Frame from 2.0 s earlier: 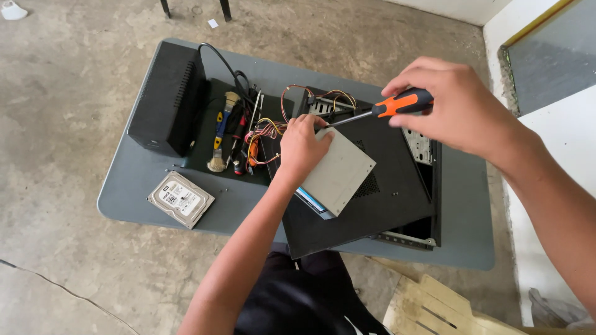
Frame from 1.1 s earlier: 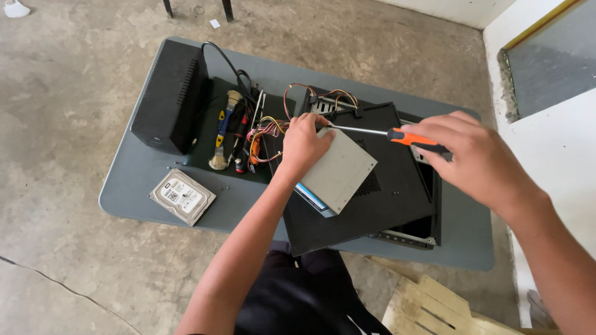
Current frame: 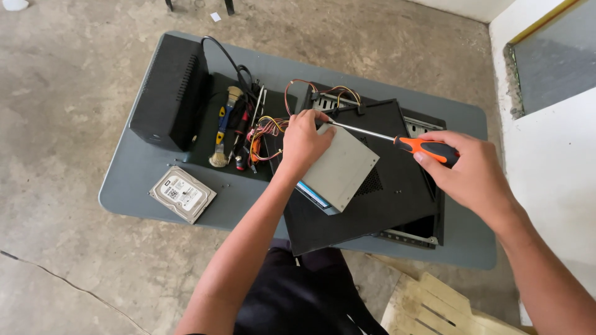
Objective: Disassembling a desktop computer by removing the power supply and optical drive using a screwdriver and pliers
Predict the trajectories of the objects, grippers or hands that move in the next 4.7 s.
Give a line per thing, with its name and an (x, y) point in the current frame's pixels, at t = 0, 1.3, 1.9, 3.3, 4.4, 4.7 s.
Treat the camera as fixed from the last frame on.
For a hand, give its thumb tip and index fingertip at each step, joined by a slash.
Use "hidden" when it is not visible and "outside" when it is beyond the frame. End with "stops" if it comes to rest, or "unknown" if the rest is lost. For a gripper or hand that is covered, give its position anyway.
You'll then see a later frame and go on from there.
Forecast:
orange and black screwdriver: (400, 142) (396, 142) (391, 138) (379, 123) (384, 125) (384, 124)
right hand: (422, 156)/(420, 140) (409, 156)/(406, 137) (407, 150)/(391, 138) (396, 136)/(384, 108) (403, 137)/(395, 115) (407, 137)/(389, 127)

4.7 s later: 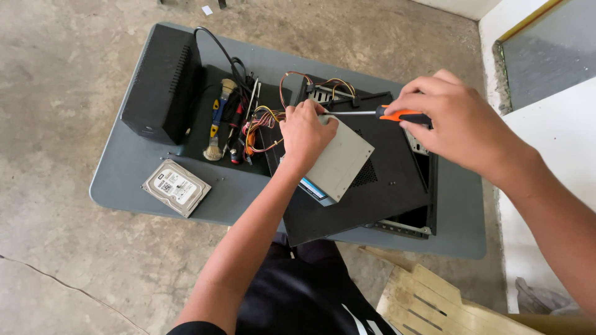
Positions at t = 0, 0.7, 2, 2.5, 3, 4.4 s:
orange and black screwdriver: (382, 113) (381, 107) (383, 104) (389, 101) (387, 105) (385, 108)
left hand: (330, 120)/(321, 114) (328, 122)/(322, 115) (330, 121)/(322, 115) (329, 123)/(322, 114) (329, 122)/(323, 114) (268, 104)/(274, 92)
right hand: (404, 125)/(387, 115) (398, 101)/(398, 88) (412, 117)/(389, 84) (407, 112)/(396, 78) (405, 104)/(398, 85) (396, 114)/(394, 99)

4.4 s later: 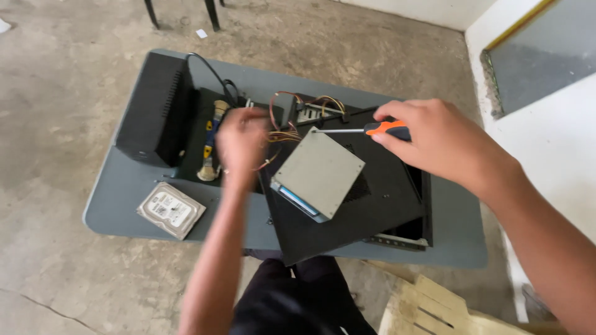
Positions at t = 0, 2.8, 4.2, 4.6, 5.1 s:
orange and black screwdriver: (370, 130) (360, 108) (378, 127) (382, 119) (382, 118)
left hand: (258, 128)/(263, 116) (110, 264)/(103, 281) (327, 143)/(311, 132) stops
right hand: (380, 136)/(378, 121) (361, 92)/(372, 95) (395, 117)/(400, 130) (407, 101)/(410, 108) (401, 128)/(398, 111)

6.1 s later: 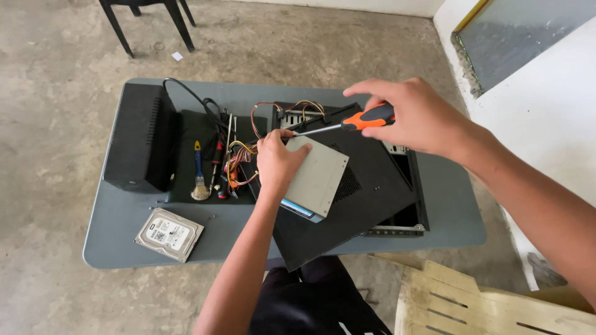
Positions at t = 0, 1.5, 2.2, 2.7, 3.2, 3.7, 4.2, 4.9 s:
orange and black screwdriver: (349, 124) (351, 128) (353, 137) (352, 126) (352, 129) (353, 131) (342, 114) (344, 116)
right hand: (371, 135)/(349, 95) (362, 119)/(366, 127) (369, 133)/(372, 149) (364, 138)/(365, 118) (367, 144)/(357, 120) (363, 125)/(358, 127) (354, 119)/(345, 110) (366, 120)/(352, 105)

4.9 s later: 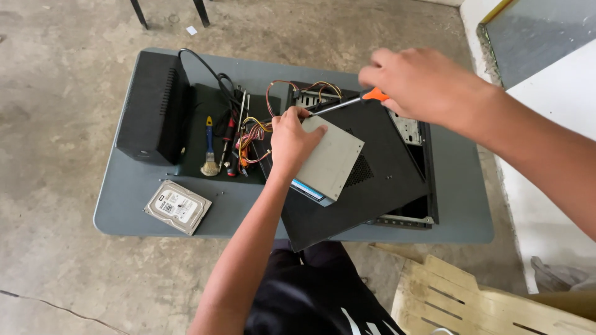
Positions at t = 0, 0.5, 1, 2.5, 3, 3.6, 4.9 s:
orange and black screwdriver: (365, 96) (358, 95) (361, 96) (362, 111) (367, 117) (366, 131) (370, 114)
left hand: (323, 127)/(307, 118) (322, 127)/(306, 118) (323, 127)/(306, 119) (322, 128)/(305, 120) (323, 126)/(306, 117) (301, 117)/(295, 112) (297, 117)/(298, 112)
right hand: (387, 102)/(374, 85) (375, 102)/(362, 88) (395, 94)/(367, 90) (390, 123)/(371, 101) (386, 137)/(376, 103) (382, 148)/(376, 134) (384, 119)/(377, 113)

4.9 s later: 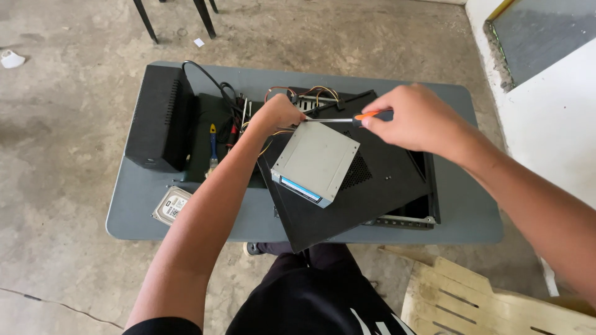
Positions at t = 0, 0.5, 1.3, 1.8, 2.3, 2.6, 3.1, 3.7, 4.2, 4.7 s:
orange and black screwdriver: (359, 118) (355, 126) (365, 124) (363, 128) (361, 131) (364, 128) (363, 128) (349, 115) (329, 101) (339, 106)
left hand: (296, 123)/(296, 119) (295, 125)/(298, 120) (298, 126)/(306, 122) (300, 125)/(305, 123) (299, 127)/(305, 121) (299, 126)/(305, 122) (299, 126)/(305, 121) (297, 128)/(307, 123) (292, 125)/(306, 125) (295, 128)/(310, 128)
right hand: (372, 123)/(366, 117) (374, 122)/(390, 143) (380, 143)/(375, 121) (380, 143)/(372, 123) (379, 145)/(372, 128) (379, 144)/(373, 125) (379, 144)/(373, 125) (359, 122)/(355, 120) (353, 94)/(331, 98) (353, 108)/(346, 101)

